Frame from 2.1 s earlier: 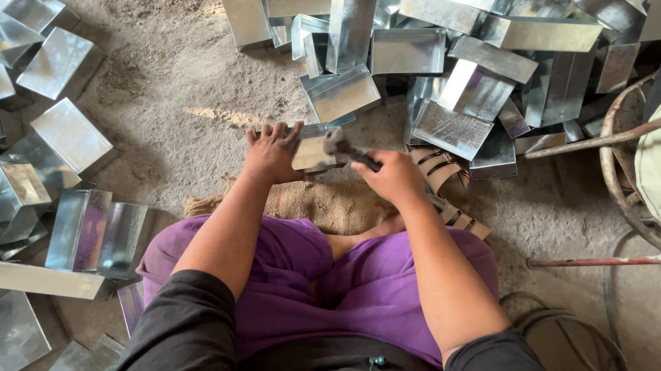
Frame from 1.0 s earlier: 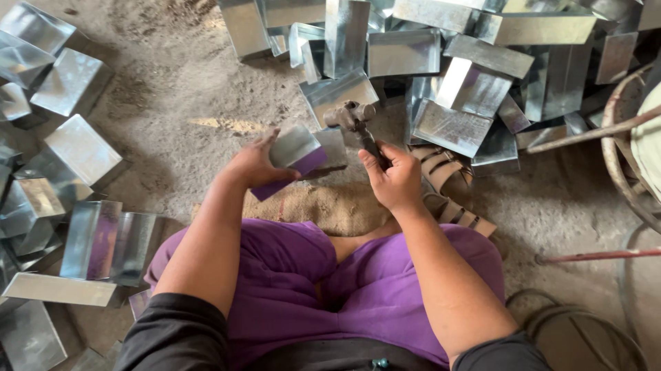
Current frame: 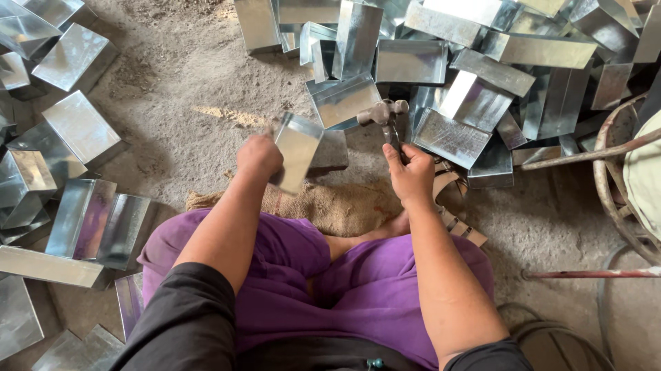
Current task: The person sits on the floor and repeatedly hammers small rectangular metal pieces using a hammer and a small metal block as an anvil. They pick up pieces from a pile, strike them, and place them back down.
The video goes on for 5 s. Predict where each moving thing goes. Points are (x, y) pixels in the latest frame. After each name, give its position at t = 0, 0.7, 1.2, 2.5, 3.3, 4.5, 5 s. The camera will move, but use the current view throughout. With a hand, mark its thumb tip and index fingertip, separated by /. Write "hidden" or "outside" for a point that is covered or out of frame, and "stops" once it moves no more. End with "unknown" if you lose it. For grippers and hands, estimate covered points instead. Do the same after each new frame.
ball-peen hammer: (390, 132) (396, 138) (449, 123) (361, 139) (356, 156) (374, 139) (383, 141)
rectangular sheet-metal tray: (293, 153) (291, 148) (327, 149) (288, 140) (302, 143) (294, 146) (298, 152)
left hand: (276, 152)/(275, 121) (298, 142)/(304, 135) (304, 143)/(300, 125) (306, 154)/(309, 130) (312, 177)/(300, 115) (304, 177)/(289, 118) (295, 162)/(297, 121)
right hand: (385, 145)/(386, 156) (386, 159)/(386, 154) (441, 156)/(435, 150) (363, 151)/(369, 152) (359, 167)/(367, 161) (373, 156)/(377, 160) (378, 154)/(380, 155)

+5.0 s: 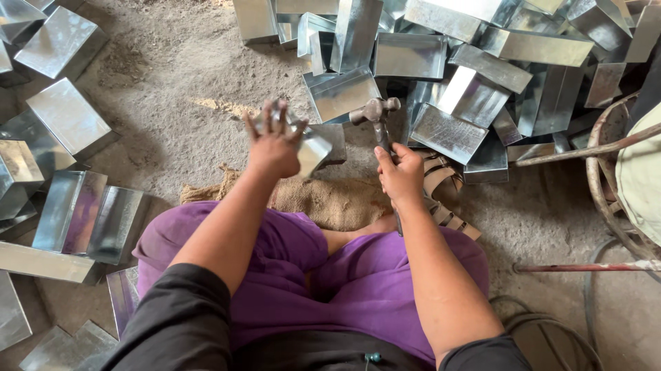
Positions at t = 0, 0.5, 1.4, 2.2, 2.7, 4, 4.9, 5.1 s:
ball-peen hammer: (381, 134) (369, 141) (357, 167) (337, 180) (338, 175) (372, 156) (385, 133) (409, 120)
rectangular sheet-metal tray: (294, 144) (292, 120) (299, 113) (304, 158) outside hidden hidden hidden
rectangular sheet-metal tray: (124, 299) (124, 299) (124, 299) hidden hidden (158, 290) (281, 140) (310, 131)
left hand: (292, 154)/(293, 112) (268, 121)/(268, 119) (272, 115)/(270, 102) (297, 137)/(299, 132) (520, 82)/(501, 4) (150, 281)/(147, 276) (268, 110)/(272, 107) (304, 116)/(303, 115)
right hand: (376, 147)/(377, 148) (365, 160)/(368, 155) (346, 172)/(348, 177) (328, 183)/(335, 173) (335, 193)/(340, 178) (362, 166)/(366, 165) (376, 151)/(381, 151) (395, 138)/(399, 127)

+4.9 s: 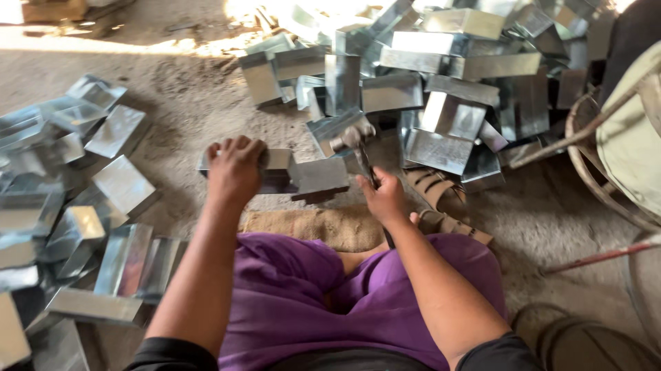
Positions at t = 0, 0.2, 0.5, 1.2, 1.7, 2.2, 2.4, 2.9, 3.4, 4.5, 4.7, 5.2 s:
ball-peen hammer: (364, 160) (373, 143) (380, 139) (365, 148) (336, 114) (309, 144) (320, 150) (356, 149) (342, 169) (348, 156) (332, 177) (399, 128)
rectangular sheet-metal tray: (251, 170) (284, 169) (284, 168) (312, 166) (314, 168) (312, 167) (311, 166) (289, 168) (289, 167) (277, 168) (277, 169) (268, 188)
left hand: (258, 157)/(261, 155) (294, 159)/(294, 158) (295, 163)/(295, 162) (294, 171)/(293, 159) (299, 172)/(294, 157) (300, 173)/(297, 161) (295, 165)/(293, 150) (297, 168)/(304, 158) (291, 166)/(303, 156) (301, 193)/(280, 147) (297, 200)/(281, 147) (278, 180)/(256, 161)
right hand: (359, 176)/(364, 176) (363, 160)/(367, 151) (372, 151)/(379, 138) (362, 163)/(370, 147) (321, 145)/(326, 142) (312, 163)/(317, 150) (324, 164)/(331, 147) (354, 166)/(363, 162) (344, 177)/(352, 171) (349, 175)/(356, 168) (338, 186)/(345, 180) (385, 157)/(393, 154)

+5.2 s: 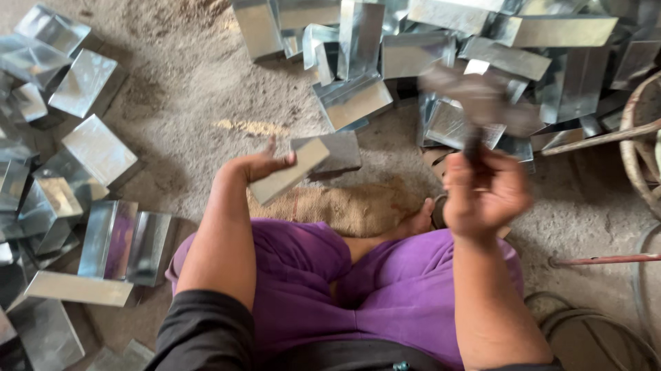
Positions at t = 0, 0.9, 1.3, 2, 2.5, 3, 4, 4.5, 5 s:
ball-peen hammer: (476, 129) (376, 153) (386, 143) (403, 145) (419, 127) (410, 125) (401, 141) (457, 92) (395, 136)
rectangular sheet-metal tray: (289, 171) (296, 166) (294, 156) (296, 165) (298, 154) (337, 147) stops
left hand: (298, 161)/(270, 133) (312, 177)/(282, 130) (322, 159)/(288, 125) (274, 155)/(280, 141) (304, 150)/(307, 139) (307, 141)/(307, 132) (309, 152)/(307, 138) (311, 151)/(304, 133) (309, 152)/(306, 138)
right hand: (453, 162)/(462, 158) (378, 169)/(386, 161) (385, 161)/(392, 156) (397, 155)/(402, 154) (404, 157)/(413, 155) (411, 153)/(419, 146) (401, 164)/(405, 156) (413, 141)/(412, 135) (396, 163)/(400, 153)

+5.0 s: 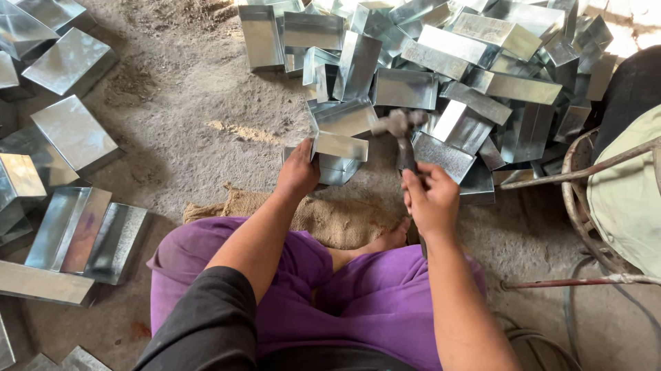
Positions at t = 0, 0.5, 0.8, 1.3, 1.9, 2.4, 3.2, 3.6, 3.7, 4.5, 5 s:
ball-peen hammer: (406, 151) (409, 169) (401, 174) (380, 168) (475, 153) (382, 161) (456, 156) (408, 159) (397, 160) (367, 161) (407, 152)
rectangular sheet-metal tray: (339, 158) (308, 167) (310, 155) (313, 153) (290, 171) (291, 169) (330, 139) (332, 135) (333, 136) (287, 169) (303, 154)
left hand: (315, 156)/(314, 142) (315, 161)/(318, 147) (325, 153)/(311, 121) (319, 185)/(316, 125) (305, 159)/(276, 137) (305, 158)/(276, 137) (329, 177)/(304, 115) (330, 173)/(306, 113) (331, 174)/(307, 112) (298, 162)/(279, 150) (318, 187)/(305, 129)
right hand: (404, 175)/(407, 167) (407, 187)/(410, 186) (398, 188)/(402, 186) (380, 185)/(387, 180) (453, 182)/(459, 178) (380, 180)/(386, 177) (435, 182)/(438, 180) (404, 182)/(410, 180) (393, 183)/(400, 180) (378, 175)/(384, 172) (404, 171)/(409, 171)

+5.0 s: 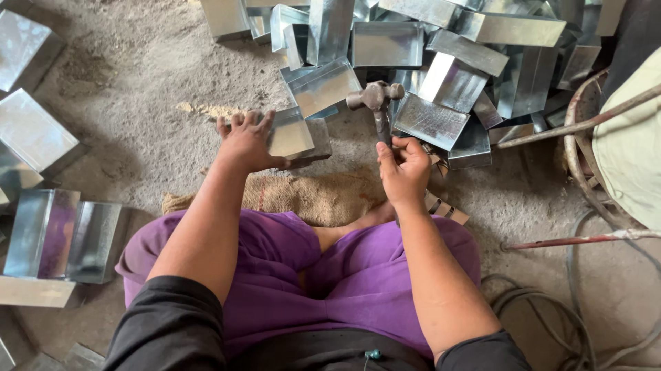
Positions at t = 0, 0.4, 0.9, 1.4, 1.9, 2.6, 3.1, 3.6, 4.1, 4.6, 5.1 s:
ball-peen hammer: (382, 124) (373, 133) (371, 130) (357, 137) (336, 152) (347, 149) (346, 149) (353, 150) (405, 119) (306, 113) (394, 154)
rectangular sheet-metal tray: (273, 135) (278, 141) (279, 122) (280, 122) (278, 120) (278, 121) (280, 118) (299, 121) (317, 130) stops
left hand: (293, 168)/(272, 106) (295, 141)/(281, 103) (261, 131)/(252, 126) (259, 128)/(254, 126) (255, 132)/(253, 125) (261, 127)/(251, 124) (260, 109)/(254, 114) (275, 104)/(269, 101) (291, 132)/(284, 111) (290, 131)/(285, 111) (294, 126)/(287, 109)
right hand: (379, 144)/(386, 144) (374, 153)/(380, 148) (372, 152)/(379, 148) (361, 160)/(369, 154) (340, 168)/(351, 161) (351, 166)/(361, 158) (350, 168)/(358, 156) (356, 168)/(355, 164) (397, 149)/(411, 128) (324, 130)/(327, 108) (386, 165)/(392, 156)

